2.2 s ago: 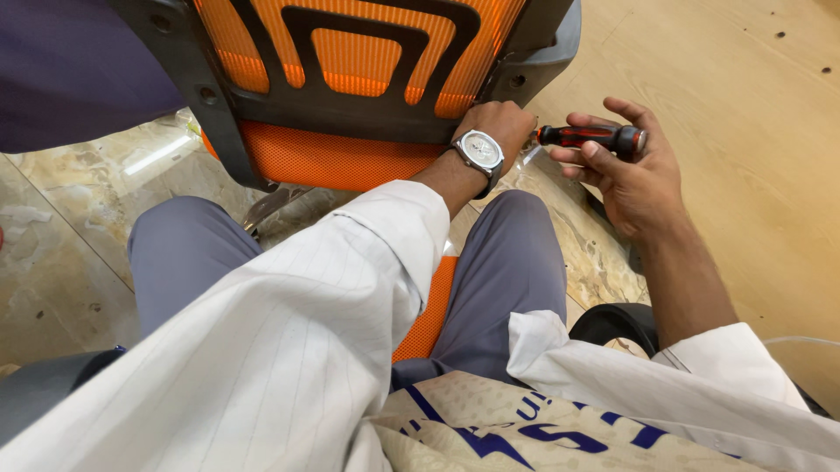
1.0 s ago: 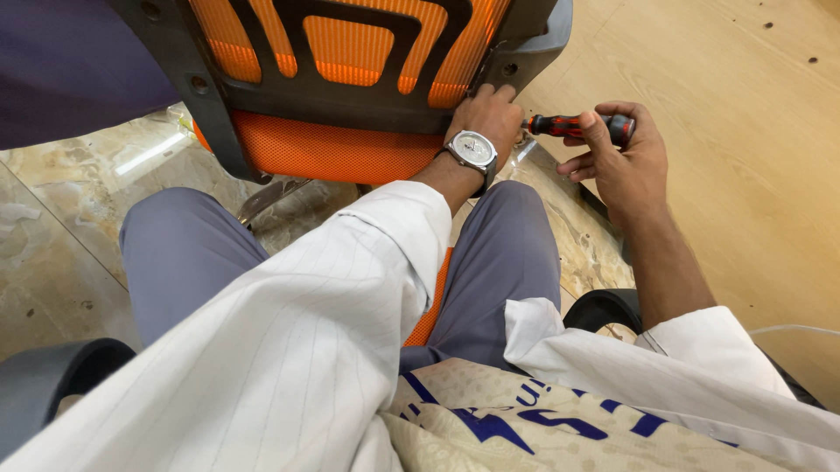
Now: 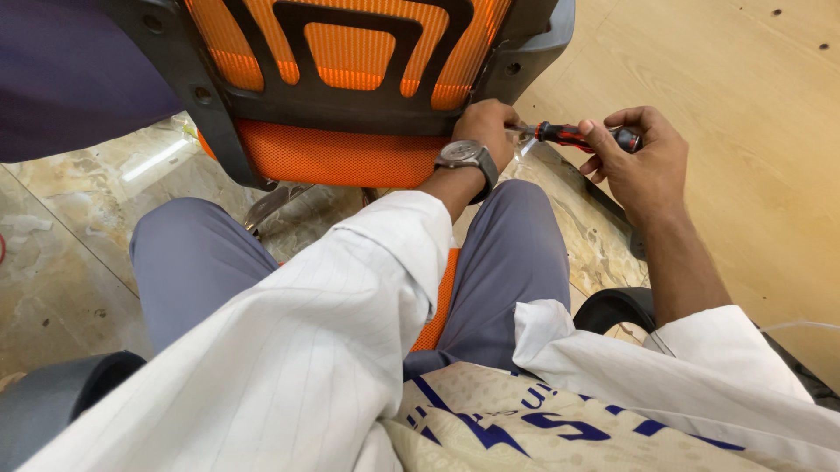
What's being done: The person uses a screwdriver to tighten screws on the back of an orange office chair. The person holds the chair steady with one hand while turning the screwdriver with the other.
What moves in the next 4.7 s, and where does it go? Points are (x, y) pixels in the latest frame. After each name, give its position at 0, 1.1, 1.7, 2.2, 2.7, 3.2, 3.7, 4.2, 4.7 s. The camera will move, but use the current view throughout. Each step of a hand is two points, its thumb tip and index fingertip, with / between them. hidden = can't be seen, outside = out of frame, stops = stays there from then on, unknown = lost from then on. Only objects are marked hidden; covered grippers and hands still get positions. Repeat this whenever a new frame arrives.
left hand: (513, 139)/(516, 124) (512, 136)/(503, 128) (494, 131)/(500, 128) (496, 130)/(501, 131) (502, 129)/(504, 125) (504, 128)/(505, 130) (506, 126)/(508, 121) (506, 129)/(509, 126) (516, 128)/(515, 121)
right hand: (587, 125)/(605, 126) (592, 130)/(605, 113) (590, 127)/(609, 113) (591, 136)/(612, 101) (578, 134)/(600, 105) (579, 131)/(597, 104) (559, 137)/(593, 100) (590, 135)/(602, 104) (589, 132)/(602, 110)

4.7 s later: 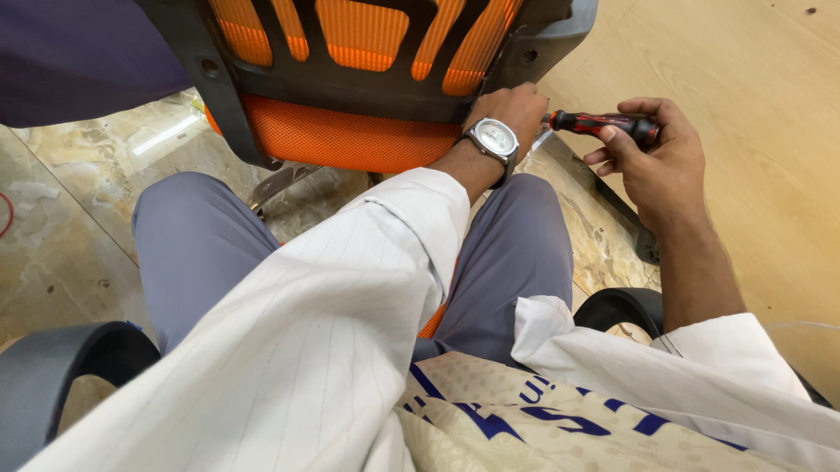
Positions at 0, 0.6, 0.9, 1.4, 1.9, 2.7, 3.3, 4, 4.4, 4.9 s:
right hand: (609, 129)/(623, 106) (604, 124)/(633, 106) (591, 125)/(625, 91) (593, 126)/(618, 91) (602, 110)/(626, 83) (601, 124)/(627, 89) (598, 136)/(614, 102) (593, 114)/(593, 118) (596, 140)/(618, 95) (603, 139)/(638, 83)

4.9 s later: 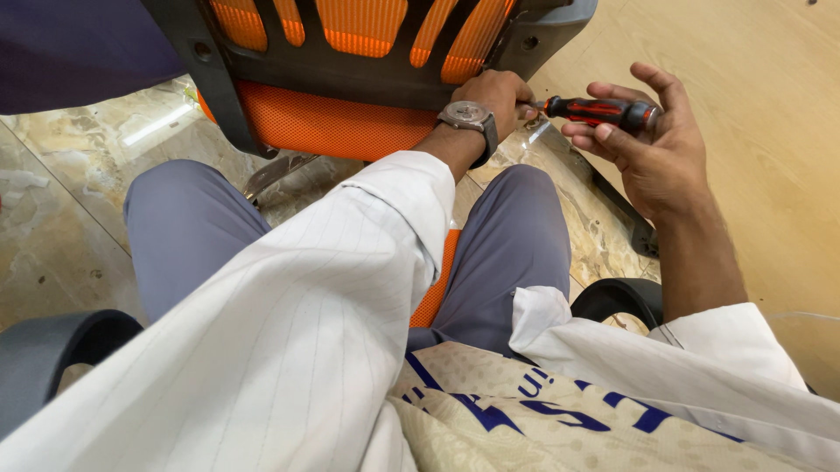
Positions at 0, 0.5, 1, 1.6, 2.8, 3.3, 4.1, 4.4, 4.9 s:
left hand: (535, 113)/(533, 104) (524, 108)/(523, 101) (514, 101)/(519, 97) (533, 113)/(525, 95) (536, 113)/(521, 109) (538, 113)/(516, 108) (531, 111)/(519, 93) (531, 113)/(517, 97) (525, 110)/(519, 94)
right hand: (600, 128)/(637, 70) (597, 121)/(637, 78) (601, 110)/(638, 74) (591, 124)/(639, 61) (612, 116)/(629, 75) (607, 115)/(636, 74) (601, 94)/(627, 82) (606, 106)/(630, 81) (593, 98)/(618, 89)

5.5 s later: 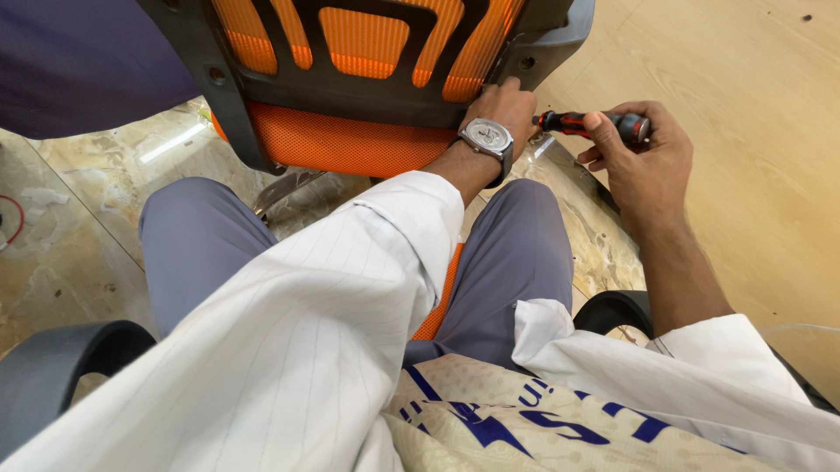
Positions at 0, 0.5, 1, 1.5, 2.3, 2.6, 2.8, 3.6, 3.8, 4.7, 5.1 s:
left hand: (531, 130)/(522, 117) (528, 127)/(522, 115) (526, 126)/(521, 117) (520, 117)/(522, 110) (518, 119)/(521, 116) (528, 127)/(521, 113) (518, 116)/(522, 113) (526, 123)/(521, 113) (520, 114)/(526, 107) (531, 125)/(525, 109) (525, 118)/(522, 113)
right hand: (596, 124)/(607, 117) (594, 120)/(613, 115) (594, 118)/(620, 107) (596, 121)/(622, 101) (592, 129)/(625, 95) (595, 112)/(622, 108) (593, 128)/(627, 99) (593, 120)/(613, 104) (602, 127)/(629, 93) (601, 118)/(621, 111) (604, 117)/(629, 98)

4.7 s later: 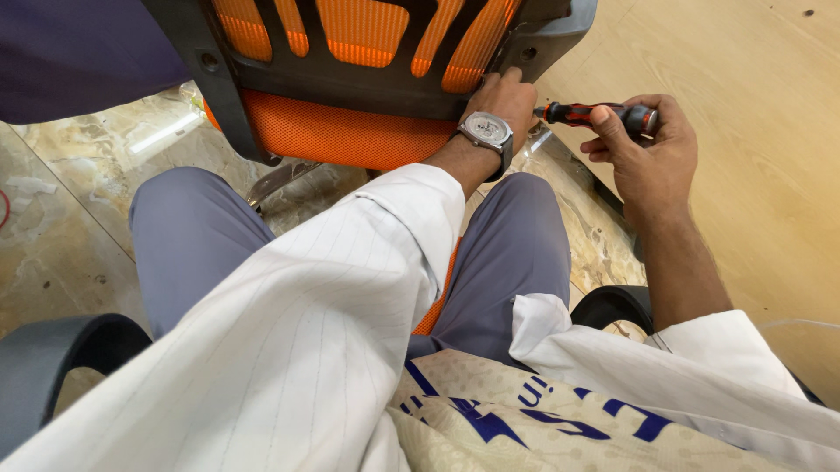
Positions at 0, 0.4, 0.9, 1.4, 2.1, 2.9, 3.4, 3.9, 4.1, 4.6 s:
right hand: (602, 115)/(621, 108) (605, 113)/(630, 95) (601, 120)/(625, 86) (592, 129)/(632, 74) (593, 118)/(628, 85) (592, 127)/(623, 92) (590, 136)/(631, 84) (583, 125)/(626, 86) (590, 119)/(627, 85) (592, 118)/(626, 88)

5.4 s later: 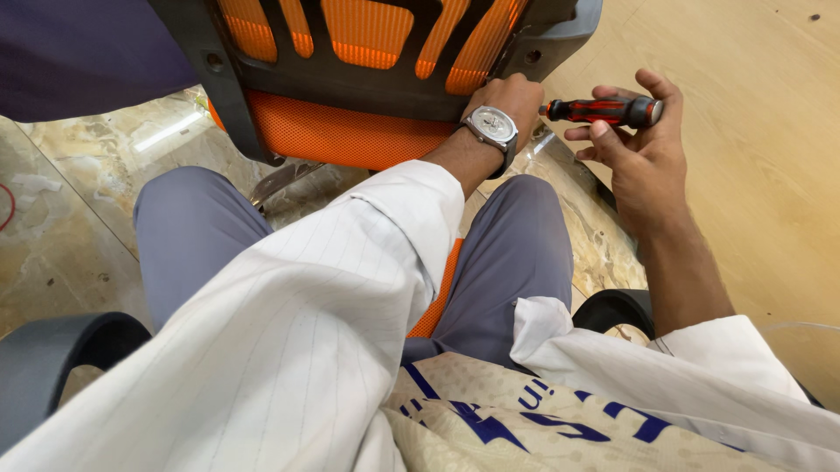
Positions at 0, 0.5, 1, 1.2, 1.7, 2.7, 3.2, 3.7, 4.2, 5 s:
left hand: (525, 114)/(525, 107) (527, 118)/(530, 112) (546, 123)/(536, 104) (544, 128)/(535, 119) (541, 125)/(537, 118) (545, 128)/(532, 114) (548, 126)/(555, 89) (548, 123)/(539, 110) (547, 127)/(541, 113) (530, 110)/(532, 108)
right hand: (598, 127)/(639, 76) (602, 123)/(641, 75) (600, 129)/(641, 83) (597, 122)/(628, 93) (597, 133)/(642, 89) (605, 109)/(610, 100) (609, 102)/(613, 100) (612, 117)/(629, 92) stops

